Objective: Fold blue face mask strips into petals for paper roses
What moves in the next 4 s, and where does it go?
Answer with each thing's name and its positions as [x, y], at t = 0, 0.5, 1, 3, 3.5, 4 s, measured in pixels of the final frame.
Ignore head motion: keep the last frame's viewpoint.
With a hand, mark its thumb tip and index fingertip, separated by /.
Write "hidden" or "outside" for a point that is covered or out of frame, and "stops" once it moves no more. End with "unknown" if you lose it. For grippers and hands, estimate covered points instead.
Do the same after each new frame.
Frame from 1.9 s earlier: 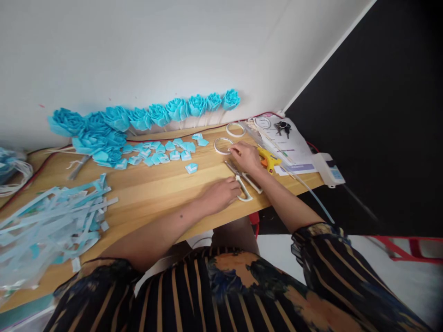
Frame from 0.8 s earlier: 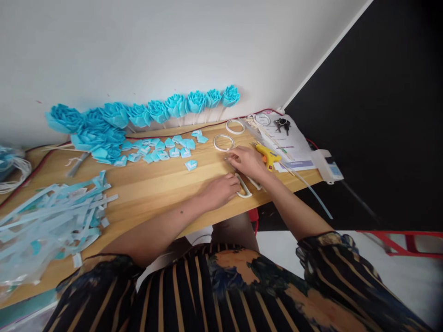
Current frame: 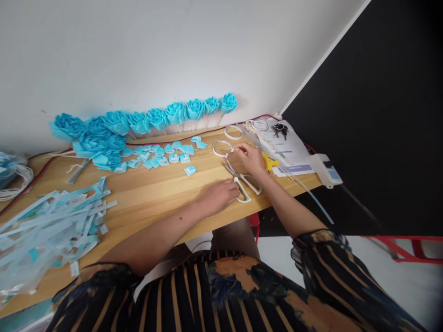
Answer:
white-handled scissors: [240, 182] [240, 182] [240, 182] [248, 164] [242, 159] [244, 162]
right hand: [235, 150]/[233, 151] [232, 151]/[230, 152] [235, 156]/[228, 155] [249, 175]/[251, 163] [229, 172]/[226, 163] [200, 165]/[196, 154]

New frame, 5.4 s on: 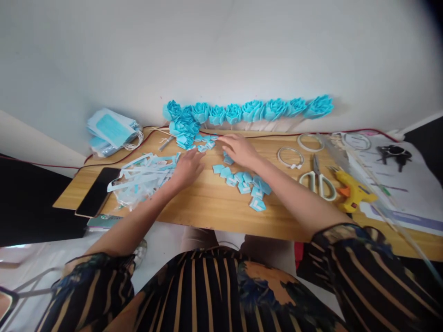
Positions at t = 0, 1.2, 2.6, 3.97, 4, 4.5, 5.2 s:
bunch of folded blue petals: [239, 175] [251, 198] [247, 194] [245, 200] stops
folded blue petal: hidden hidden hidden [241, 164] [241, 164] [245, 159] [252, 154]
left hand: [203, 164]/[205, 154] [222, 196]/[229, 187] [213, 214]/[217, 189] [229, 186]/[243, 187] [229, 184]/[242, 185] [235, 150]/[241, 150] [167, 146]/[159, 149]
right hand: [224, 147]/[216, 139] [238, 171]/[230, 169] [262, 224]/[274, 186] [239, 168]/[237, 159] [240, 168]/[237, 159] [254, 159]/[245, 152] [258, 151]/[256, 152]

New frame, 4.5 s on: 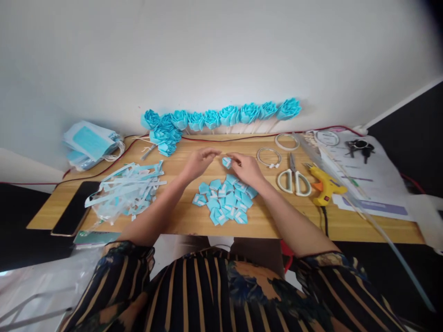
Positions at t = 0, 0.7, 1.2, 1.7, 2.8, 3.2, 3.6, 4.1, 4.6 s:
left hand: [214, 155]/[221, 154] [151, 154]/[143, 157] [202, 154]/[200, 160] [226, 163]/[220, 166] [224, 162]/[220, 165] [218, 156]/[218, 165] [224, 166]/[221, 169] stops
right hand: [234, 161]/[227, 155] [235, 155]/[234, 155] [231, 157]/[230, 147] [226, 162]/[224, 153] [223, 169]/[219, 156] [226, 165]/[221, 153] [228, 159]/[224, 152] stops

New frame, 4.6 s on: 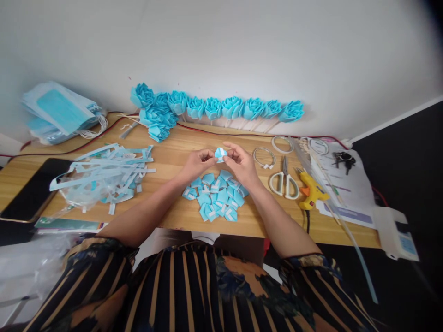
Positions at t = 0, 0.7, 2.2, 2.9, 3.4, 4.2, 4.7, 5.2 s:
right hand: [224, 157]/[222, 144] [222, 158]/[220, 158] [223, 160]/[219, 162] [223, 160]/[218, 162] [223, 160]/[218, 161] [227, 155]/[225, 139] [223, 159]/[222, 142] [225, 159]/[222, 142]

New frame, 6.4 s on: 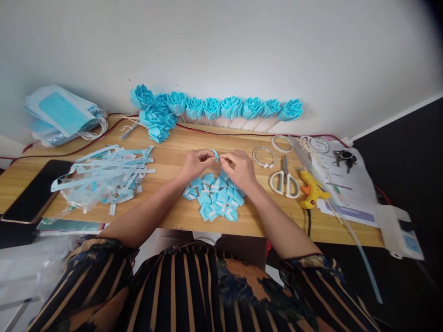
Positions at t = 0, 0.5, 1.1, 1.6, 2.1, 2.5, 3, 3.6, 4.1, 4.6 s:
left hand: [218, 158]/[216, 162] [215, 155]/[212, 158] [214, 153]/[211, 156] [216, 157]/[216, 157] [215, 158]/[218, 157] [214, 160]/[217, 158] [212, 161]/[217, 160] [216, 159]/[219, 158] [189, 135]/[191, 140] [115, 148]/[110, 155]
right hand: [222, 159]/[218, 161] [230, 151]/[224, 150] [224, 156]/[223, 160] [222, 157]/[220, 160] [221, 159]/[217, 160] [221, 160]/[218, 162] [221, 160]/[217, 163] [222, 159]/[218, 161] [227, 154]/[225, 158] [222, 157]/[221, 161]

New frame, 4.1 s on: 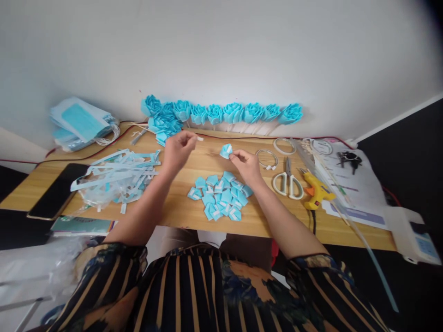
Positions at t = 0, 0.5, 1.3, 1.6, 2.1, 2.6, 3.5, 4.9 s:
folded blue petal: [226, 151] [222, 154] [220, 157] [222, 156] [223, 155] [223, 156] [223, 157] [223, 160]
left hand: [195, 138]/[197, 143] [128, 151]/[123, 158] [221, 152]/[219, 159] [225, 150]/[221, 155] [219, 148]/[216, 153] [223, 156]/[222, 160] stops

